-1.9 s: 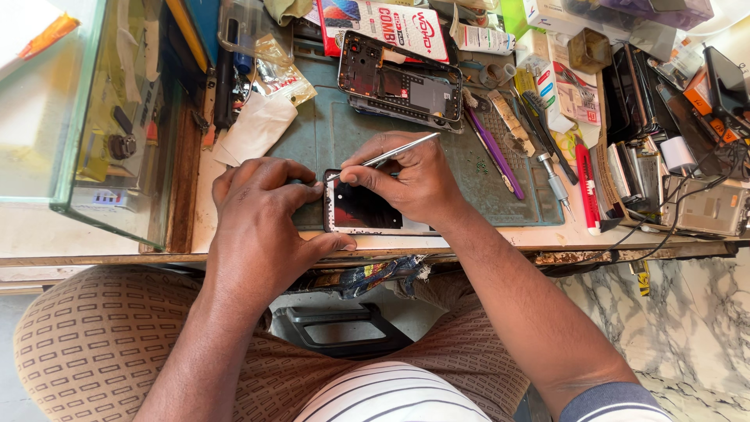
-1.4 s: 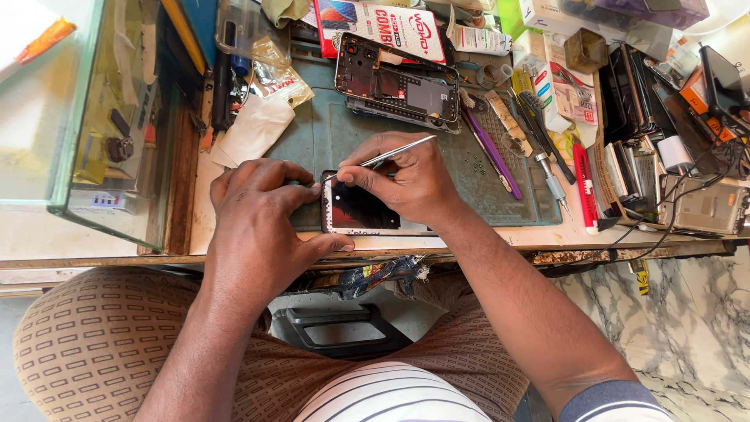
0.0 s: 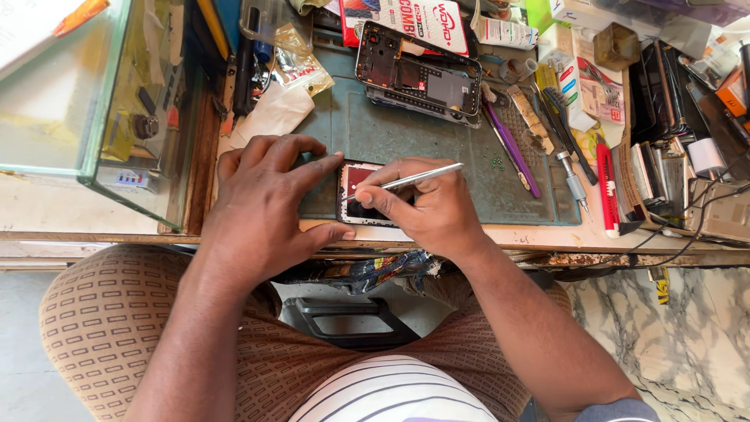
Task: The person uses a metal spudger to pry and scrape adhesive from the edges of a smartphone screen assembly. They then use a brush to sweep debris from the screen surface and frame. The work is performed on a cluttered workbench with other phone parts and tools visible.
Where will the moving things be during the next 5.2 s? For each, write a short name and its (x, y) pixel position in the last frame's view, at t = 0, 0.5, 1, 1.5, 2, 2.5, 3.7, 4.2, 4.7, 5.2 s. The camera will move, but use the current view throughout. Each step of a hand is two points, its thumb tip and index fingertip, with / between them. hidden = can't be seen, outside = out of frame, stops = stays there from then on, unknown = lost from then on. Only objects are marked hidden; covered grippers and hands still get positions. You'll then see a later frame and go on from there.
silver metal spudger: (407, 182) (404, 197) (405, 187) (405, 187) (402, 184) (401, 185) (405, 191) (402, 183) (404, 176) (401, 183)
right hand: (363, 195)/(366, 189) (357, 215)/(361, 209) (362, 200)/(363, 195) (363, 203)/(363, 197) (363, 199)/(363, 196) (361, 202)/(364, 193) (361, 206)/(363, 198) (362, 200)/(362, 194) (365, 191)/(366, 192) (360, 200)/(363, 193)

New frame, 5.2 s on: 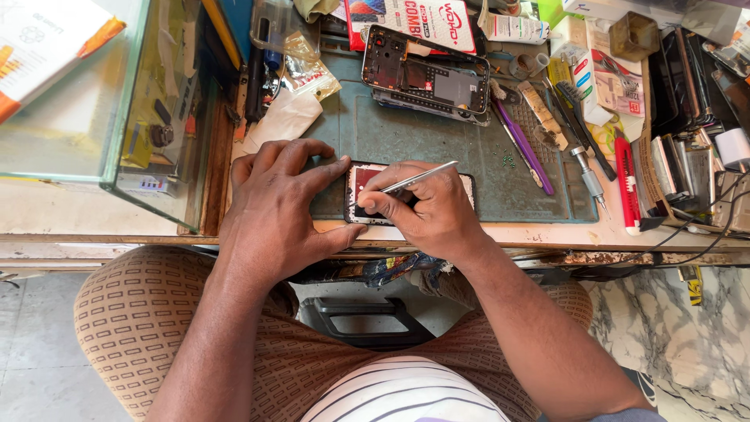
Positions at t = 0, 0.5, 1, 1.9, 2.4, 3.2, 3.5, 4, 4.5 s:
smartphone screen frame: (408, 196) (411, 196) (408, 197) (423, 201) (418, 205) (427, 269) (429, 263) (372, 251) (357, 268)
silver metal spudger: (404, 184) (371, 189) (381, 183) (493, 244) (485, 277) (461, 285) (497, 269) (549, 290) (540, 270)
left hand: (359, 234)/(342, 162) (344, 233)/(342, 164) (348, 234)/(338, 165) (381, 255)/(357, 149) (371, 245)/(366, 161) (426, 329)/(427, 295) (443, 325)/(451, 323) (423, 316)/(419, 306) (410, 324)/(399, 285)
right hand: (364, 202)/(368, 195) (336, 216)/(340, 202) (346, 214)/(353, 201) (445, 244)/(444, 239) (457, 279)/(444, 280) (456, 303)/(450, 299) (493, 296)/(483, 286) (571, 285)/(514, 298) (502, 253)/(512, 244)

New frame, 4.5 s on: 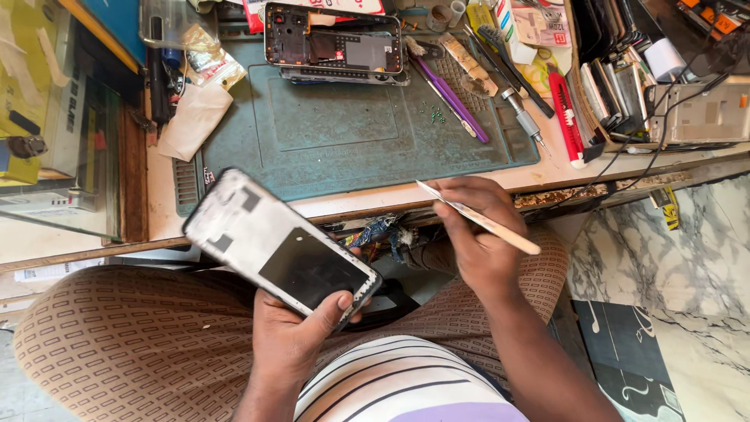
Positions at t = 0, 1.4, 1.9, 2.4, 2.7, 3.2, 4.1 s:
smartphone screen frame: (282, 247) (267, 205) (275, 199) (276, 196) (274, 196) (278, 189) (279, 186)
silver metal spudger: (478, 218) (426, 229) (421, 229) (418, 228) (418, 229) (394, 212) (385, 215)
left hand: (349, 295)/(337, 259) (339, 217)/(307, 170) (342, 216)/(308, 167) (338, 213)/(316, 167) (337, 210)/(321, 171) (345, 213)/(332, 171) (346, 210)/(339, 172)
right hand: (439, 208)/(445, 197) (385, 221)/(390, 212) (382, 214)/(383, 204) (374, 214)/(380, 202) (376, 212)/(380, 201) (357, 200)/(360, 187) (349, 202)/(349, 189)

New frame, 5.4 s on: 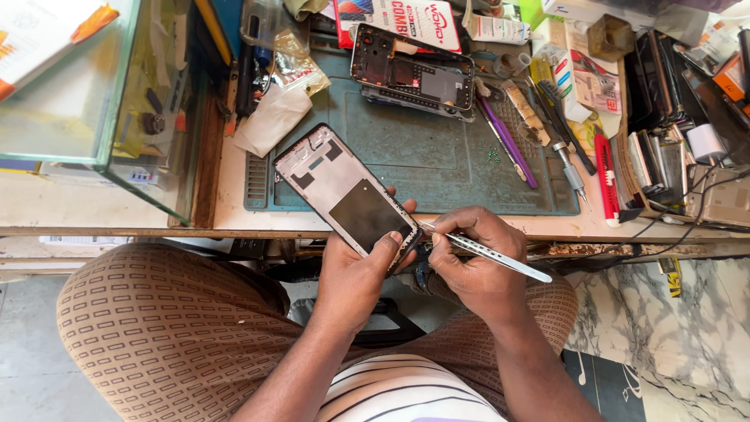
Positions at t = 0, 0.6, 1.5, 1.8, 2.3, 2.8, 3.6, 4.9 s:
smartphone screen frame: (347, 195) (345, 194) (354, 193) (363, 192) (347, 206) (341, 221) (364, 224) (421, 223)
silver metal spudger: (484, 252) (484, 255) (443, 209) (429, 158) (464, 130) (445, 139) stops
black cleaning brush: (567, 131) (567, 131) (567, 131) (567, 131) (567, 131) (567, 131) (576, 131) (491, 313)
left hand: (395, 233)/(390, 191) (396, 231)/(388, 189) (402, 237)/(408, 229) (406, 239)/(409, 237) (388, 254)/(393, 214) (378, 268)/(374, 225) (392, 259)/(395, 239) (433, 265)/(425, 247)
right hand: (436, 235)/(442, 224) (432, 233)/(440, 225) (397, 190)/(406, 179) (376, 143)/(384, 132) (414, 165)/(446, 174) (535, 127)/(542, 121) (570, 146)/(574, 129) (476, 321)/(483, 318)

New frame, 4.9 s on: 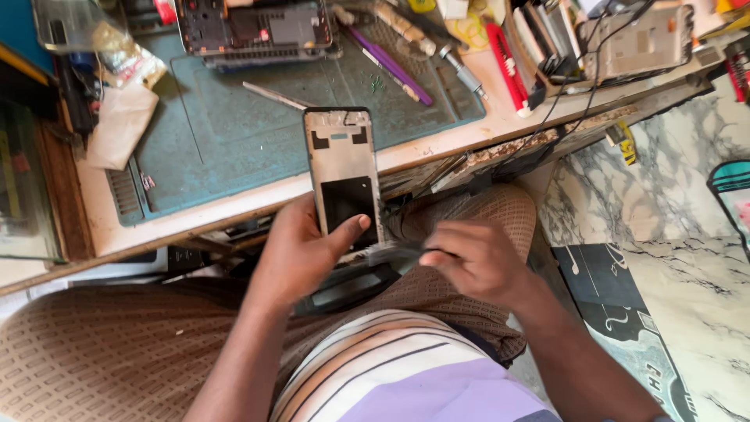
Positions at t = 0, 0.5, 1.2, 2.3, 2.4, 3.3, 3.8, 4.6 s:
smartphone screen frame: (345, 183) (367, 155) (364, 140) (370, 146) (369, 147) (369, 138) stops
black cleaning brush: (422, 252) (419, 237) (357, 180) (404, 163) (352, 173) (331, 166) (322, 164) (335, 155)
left hand: (367, 221)/(359, 205) (354, 169)/(341, 129) (350, 146)/(345, 117) (353, 153)/(347, 123) stops
right hand: (427, 263)/(440, 258) (414, 243)/(422, 232) (368, 199)/(380, 192) (416, 189)/(430, 188) (376, 192)/(395, 191) (360, 187)/(381, 184) (351, 188)/(372, 184) (361, 178)/(397, 177)

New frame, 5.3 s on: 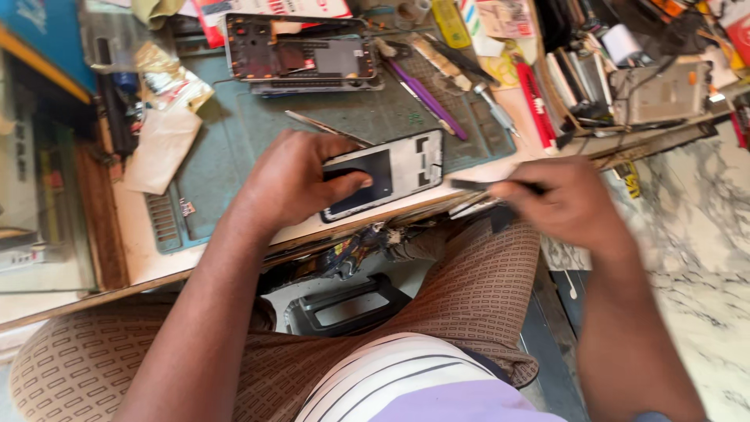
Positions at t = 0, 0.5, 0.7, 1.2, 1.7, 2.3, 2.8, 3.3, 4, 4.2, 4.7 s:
smartphone screen frame: (381, 176) (377, 180) (388, 199) (393, 141) (366, 137) (363, 134) (367, 139) (367, 134) (365, 132) (373, 138) (371, 131)
black cleaning brush: (504, 186) (554, 161) (489, 171) (467, 177) (456, 189) (393, 202) (443, 196) (396, 206) (383, 206) (416, 191) (388, 207)
left hand: (366, 183)/(360, 151) (362, 185)/(360, 165) (373, 199)/(370, 166) (408, 147)/(397, 78) (390, 110)/(395, 91) (386, 111)/(401, 85) (397, 122)/(402, 108) (393, 116)/(401, 94) (391, 116)/(403, 89) (407, 126)/(408, 87) (399, 122)/(409, 81)
right hand: (494, 195)/(503, 192) (537, 161)/(540, 168) (462, 186)/(459, 169) (431, 184)/(428, 175) (452, 198)/(456, 179) (414, 203)/(419, 194) (424, 203)/(441, 192) (411, 208)/(421, 200) (412, 214)/(419, 203) (414, 204)/(427, 194) (416, 210)/(425, 198)

